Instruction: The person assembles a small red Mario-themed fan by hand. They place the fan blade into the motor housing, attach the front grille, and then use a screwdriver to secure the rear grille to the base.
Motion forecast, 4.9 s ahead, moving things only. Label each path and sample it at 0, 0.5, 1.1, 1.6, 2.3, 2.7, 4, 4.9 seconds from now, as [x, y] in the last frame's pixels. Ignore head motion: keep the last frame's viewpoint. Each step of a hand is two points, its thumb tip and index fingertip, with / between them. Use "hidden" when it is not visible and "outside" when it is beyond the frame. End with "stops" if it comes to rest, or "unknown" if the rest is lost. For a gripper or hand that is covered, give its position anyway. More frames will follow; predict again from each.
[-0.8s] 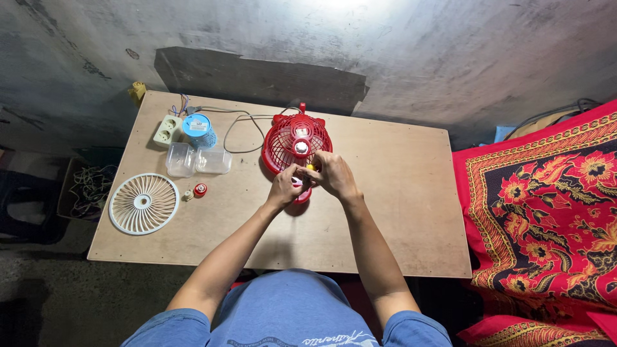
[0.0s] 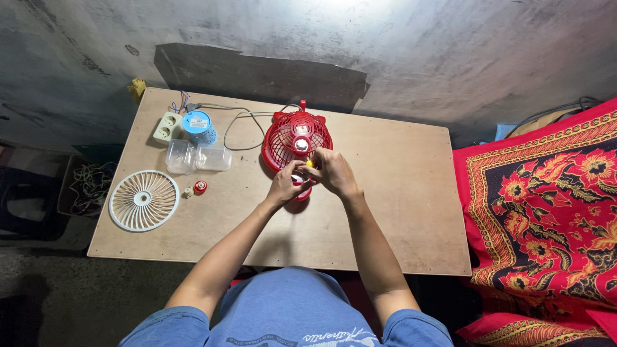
left hand: [316, 183]/[305, 165] [312, 179]/[309, 171] [313, 183]/[307, 164] [309, 179]/[308, 171] [314, 183]/[306, 164] [310, 179]/[304, 171] [307, 183]/[308, 175] [307, 184]/[309, 177]
right hand: [301, 168]/[315, 164] [305, 170]/[305, 153] [304, 169]/[308, 163] [302, 169]/[305, 150] [304, 169]/[312, 163] [301, 168]/[308, 157] [307, 174]/[301, 160] [306, 173]/[302, 155]

